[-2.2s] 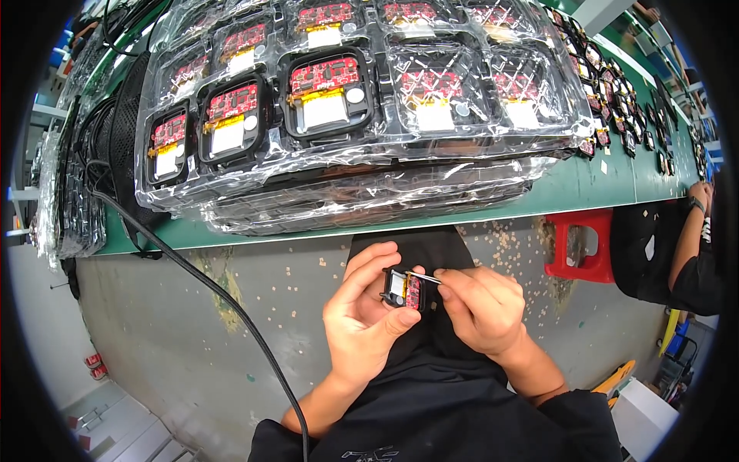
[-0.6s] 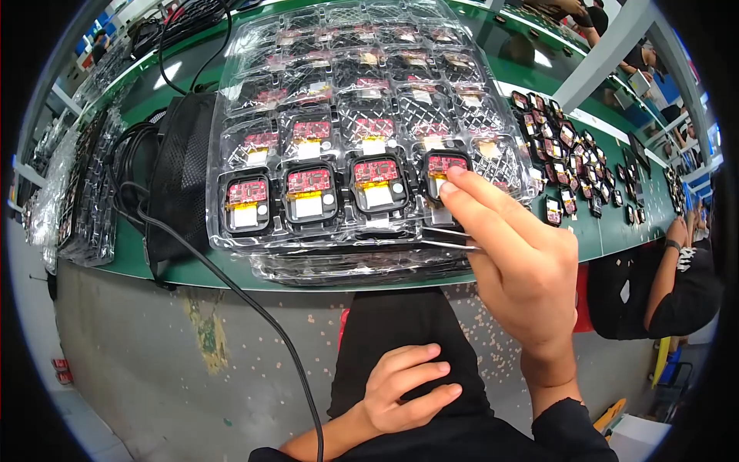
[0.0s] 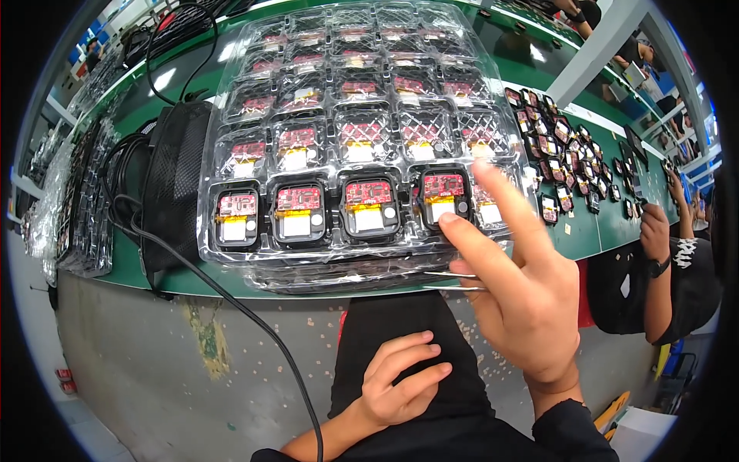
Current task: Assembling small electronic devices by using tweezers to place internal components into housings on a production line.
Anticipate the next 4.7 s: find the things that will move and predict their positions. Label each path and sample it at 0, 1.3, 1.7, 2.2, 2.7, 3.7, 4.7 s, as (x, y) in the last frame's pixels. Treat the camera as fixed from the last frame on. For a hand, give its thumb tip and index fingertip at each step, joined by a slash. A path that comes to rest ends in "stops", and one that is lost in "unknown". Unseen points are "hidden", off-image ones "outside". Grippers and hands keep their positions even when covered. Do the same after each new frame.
metal tweezers: (454, 282) (546, 251) (557, 310) (455, 339) (441, 327) (437, 327) (507, 226)
black housing with red circuit board: (548, 209) (546, 210) (525, 268) (422, 340) (427, 339) (420, 340) (492, 188)
left hand: (437, 369)/(447, 362) (430, 358)/(444, 350) (455, 371)/(451, 344) (431, 364)/(419, 314) (436, 362)/(421, 313) (435, 358)/(414, 309) (444, 359)/(439, 341)
right hand: (471, 266)/(455, 219) (534, 236)/(550, 221) (512, 293)/(532, 281) (441, 374)/(455, 328) (445, 335)/(456, 317) (447, 333)/(455, 323) (517, 233)/(510, 204)

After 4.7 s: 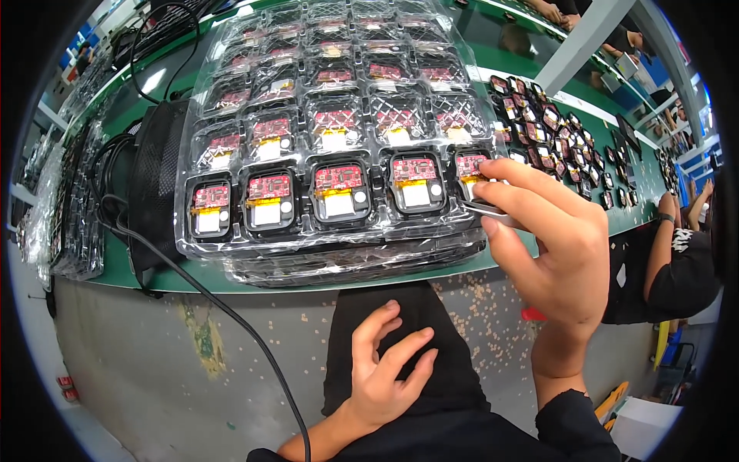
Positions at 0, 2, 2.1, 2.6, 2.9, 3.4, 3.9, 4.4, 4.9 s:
metal tweezers: (490, 211) (444, 316) (444, 318) (412, 320) (409, 317) (411, 316) (407, 317) (448, 371) (532, 133)
black housing with red circuit board: hidden (405, 331) (402, 328) (394, 324) (391, 322) (388, 322) (390, 323) (441, 360) (485, 112)
left hand: (433, 351)/(426, 333) (416, 347)/(404, 308) (402, 345)/(397, 303) (369, 335)/(384, 297) (366, 333)/(379, 298) (363, 333)/(374, 298) (372, 336)/(376, 298) (448, 371)/(430, 357) (461, 362)/(440, 341)
right hand: (501, 219)/(491, 188) (433, 350)/(430, 299) (432, 350)/(430, 296) (425, 330)/(430, 317) (430, 326)/(429, 312) (425, 323)/(426, 313) (421, 326)/(420, 315) (421, 382)/(438, 345) (506, 136)/(514, 119)

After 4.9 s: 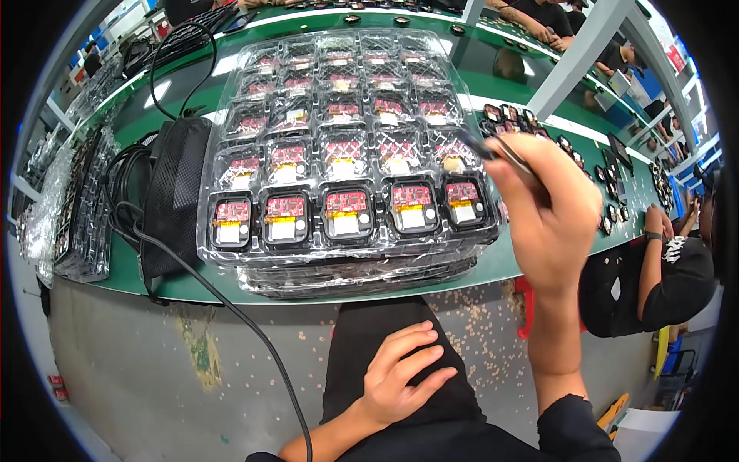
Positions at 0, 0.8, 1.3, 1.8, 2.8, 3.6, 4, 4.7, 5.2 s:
metal tweezers: (516, 162) (463, 166) (465, 145) (463, 149) (456, 152) (488, 178) (475, 198) (485, 167) (474, 178)
black housing with red circuit board: (476, 144) (449, 141) (447, 149) stops
left hand: (456, 371)/(436, 350) (437, 354)/(433, 342) (435, 352)/(433, 340) unknown
right hand: (494, 164)/(501, 150) (497, 176)/(462, 145) (467, 161)/(454, 138) (461, 161)/(447, 137) (457, 161)/(446, 135) (501, 173)/(471, 154) (506, 179)/(467, 164) (468, 173)/(459, 155) (478, 182)/(464, 163)

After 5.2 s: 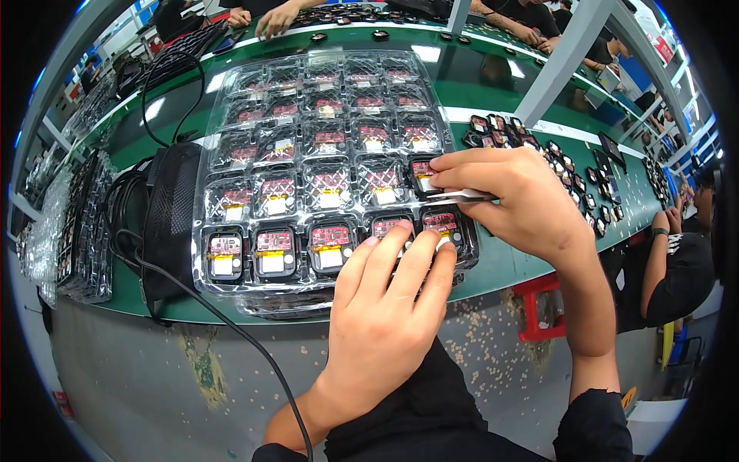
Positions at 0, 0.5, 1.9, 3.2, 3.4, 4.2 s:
metal tweezers: (455, 198) (456, 216) (505, 350) (417, 346) (418, 346) (432, 341)
black housing with red circuit board: hidden hidden (460, 344) (410, 357) (412, 357) (423, 353)
left hand: (432, 290)/(444, 252) (430, 285)/(442, 251) (444, 383)/(438, 325) (387, 363)/(398, 330) (389, 364)/(402, 331) (400, 359)/(413, 326)
right hand: (459, 201)/(444, 183) (472, 204)/(442, 187) (460, 359)/(486, 343) (431, 353)/(432, 344) (432, 353)/(433, 345) (443, 348)/(446, 342)

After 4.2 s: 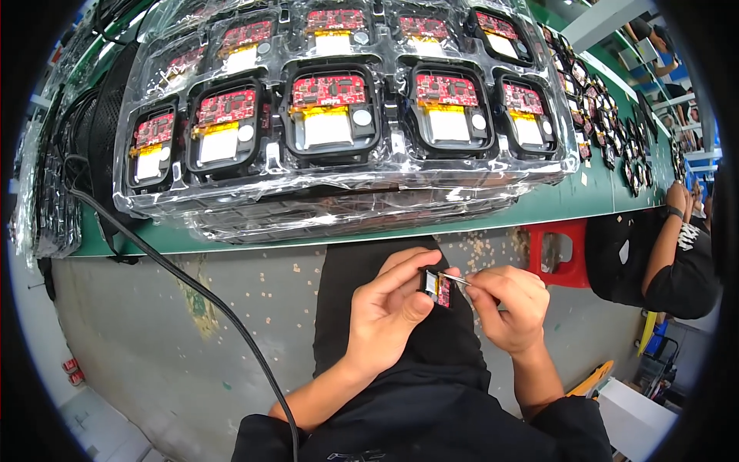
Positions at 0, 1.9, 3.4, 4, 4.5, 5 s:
metal tweezers: (455, 278) (412, 27) (591, 145) (495, 323) (435, 287) (435, 287)
black housing with red circuit board: (436, 288) (424, 40) (416, 22) stops
black housing with red circuit board: hidden hidden (577, 123) (440, 301) (426, 299) (426, 301)
left hand: (420, 304)/(435, 255) (467, 304)/(474, 281) (463, 303)/(470, 281) (442, 339)/(432, 265) (424, 337)/(412, 266) (428, 333)/(416, 266)
right hand: (467, 288)/(474, 282) (476, 62)/(466, 34) (569, 144)/(587, 128) (447, 340)/(481, 281) (455, 297)/(455, 283) (446, 294)/(452, 285)

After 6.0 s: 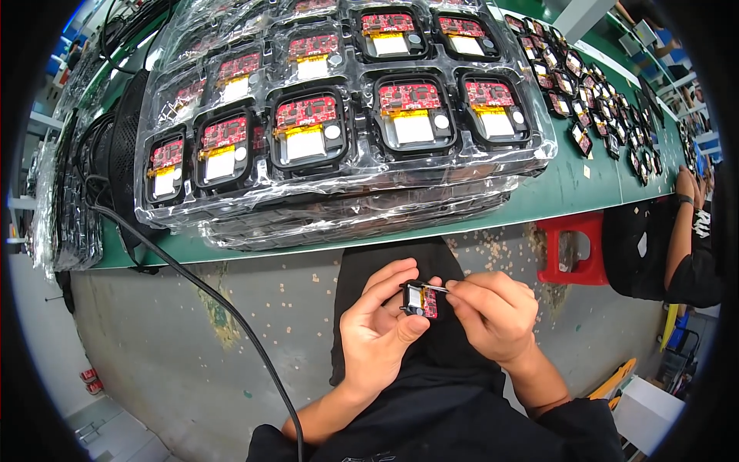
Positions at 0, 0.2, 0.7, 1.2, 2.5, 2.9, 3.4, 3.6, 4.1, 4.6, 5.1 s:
metal tweezers: (435, 288) (435, 288) (435, 292) (434, 290) (305, 50) (328, 88) (564, 148) (593, 163) (576, 196) (471, 334) (436, 287)
black housing with red circuit board: (420, 300) (421, 301) (419, 304) (419, 304) (289, 44) (299, 49) stops
black housing with red circuit board: (581, 140) (581, 140) (581, 140) (581, 140) (581, 140) (581, 140) (581, 140) (581, 140) (559, 164) (441, 295) (406, 287)
left hand: (424, 323)/(413, 269) (423, 324)/(413, 271) (421, 322)/(411, 272) (427, 323)/(416, 273) (480, 313)/(492, 298) (477, 309)/(491, 292) (474, 308)/(481, 277) (473, 311)/(480, 281) (459, 307)/(465, 285) (440, 343)/(431, 271) (398, 324)/(387, 262)
right hand: (451, 295)/(455, 287) (449, 295)/(452, 285) (451, 298)/(451, 291) (453, 294)/(453, 290) (334, 61)/(326, 38) (379, 64)/(345, 64) (619, 118)/(610, 87) (587, 157)/(594, 143) (560, 190)/(573, 175) (437, 331)/(463, 302) (442, 296)/(448, 278)

